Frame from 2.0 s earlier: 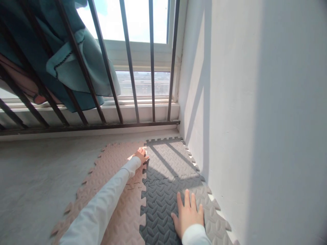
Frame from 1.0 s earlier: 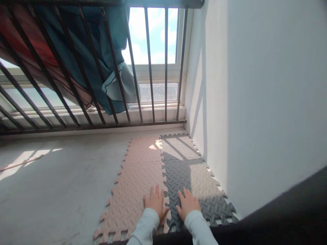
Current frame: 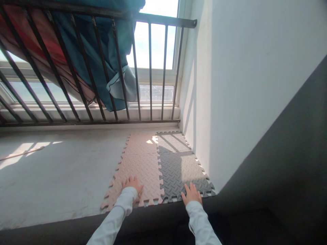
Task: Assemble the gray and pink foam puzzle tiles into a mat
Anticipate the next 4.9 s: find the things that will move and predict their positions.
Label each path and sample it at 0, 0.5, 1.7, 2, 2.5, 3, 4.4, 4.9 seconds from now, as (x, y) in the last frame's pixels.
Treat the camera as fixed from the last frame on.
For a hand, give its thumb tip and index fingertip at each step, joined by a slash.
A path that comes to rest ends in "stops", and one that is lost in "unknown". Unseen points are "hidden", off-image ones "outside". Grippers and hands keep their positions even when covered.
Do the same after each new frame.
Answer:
left hand: (142, 185)/(136, 178) (179, 163)/(176, 156) (195, 158)/(192, 153) (177, 155)/(169, 150) (162, 155)/(158, 153) unknown
right hand: (184, 192)/(185, 184) (183, 188)/(184, 180) (180, 189)/(184, 180) (182, 189)/(184, 180) (185, 189)/(185, 180) (185, 188)/(185, 180) (166, 199)/(167, 189) (167, 202)/(167, 190)

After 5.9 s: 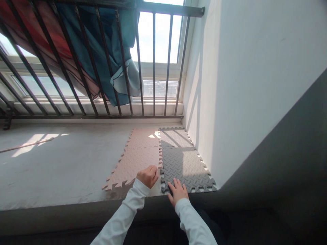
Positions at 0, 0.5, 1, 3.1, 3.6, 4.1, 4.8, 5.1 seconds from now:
pink foam puzzle tile: (136, 165) (138, 168) (139, 172) hidden hidden (120, 191) (73, 180) (70, 180)
left hand: (156, 171)/(156, 172) (161, 184)/(159, 184) (154, 152)/(153, 149) (139, 152)/(137, 149) (139, 152)/(138, 149) (125, 213)/(136, 200) (68, 193)/(84, 182) (56, 204)/(75, 188)
right hand: (168, 194)/(168, 183) (163, 178)/(163, 176) (157, 176)/(158, 180) unknown

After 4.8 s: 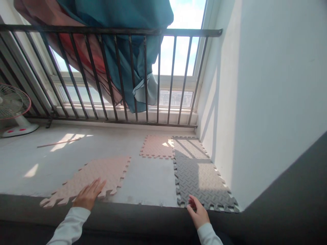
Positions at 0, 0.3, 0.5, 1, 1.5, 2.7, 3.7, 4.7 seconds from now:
pink foam puzzle tile: (158, 146) (158, 146) (158, 146) (158, 146) (158, 147) (157, 144) (146, 133) (95, 181)
left hand: (93, 190)/(106, 182) (82, 199)/(97, 186) (87, 200)/(97, 190) (160, 163)/(161, 160) (162, 157)/(161, 156) (160, 150)/(160, 151) (139, 128)/(139, 127) (84, 207)/(86, 204)
right hand: (188, 204)/(187, 196) (192, 199)/(190, 191) (191, 197)/(189, 188) (186, 180)/(184, 172) (180, 166)/(181, 157) (179, 165)/(182, 157) (179, 166)/(182, 157) (194, 190)/(195, 182)

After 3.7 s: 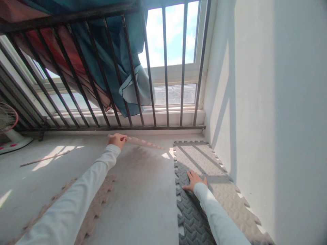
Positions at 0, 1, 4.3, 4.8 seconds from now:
pink foam puzzle tile: (139, 142) (57, 225) hidden hidden
gray foam puzzle tile: (197, 158) hidden hidden (197, 149)
left hand: (125, 138)/(125, 137) outside unknown
right hand: (184, 187)/(187, 171) (207, 236)/(208, 217) unknown

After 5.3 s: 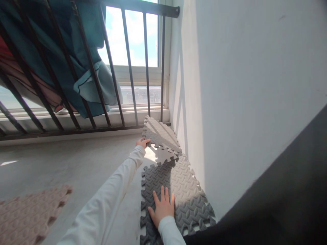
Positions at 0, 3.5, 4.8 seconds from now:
gray foam puzzle tile: (161, 135) outside outside
left hand: (151, 139)/(146, 138) outside outside
right hand: (148, 206)/(154, 191) (176, 217)/(179, 204) (178, 216)/(180, 203)

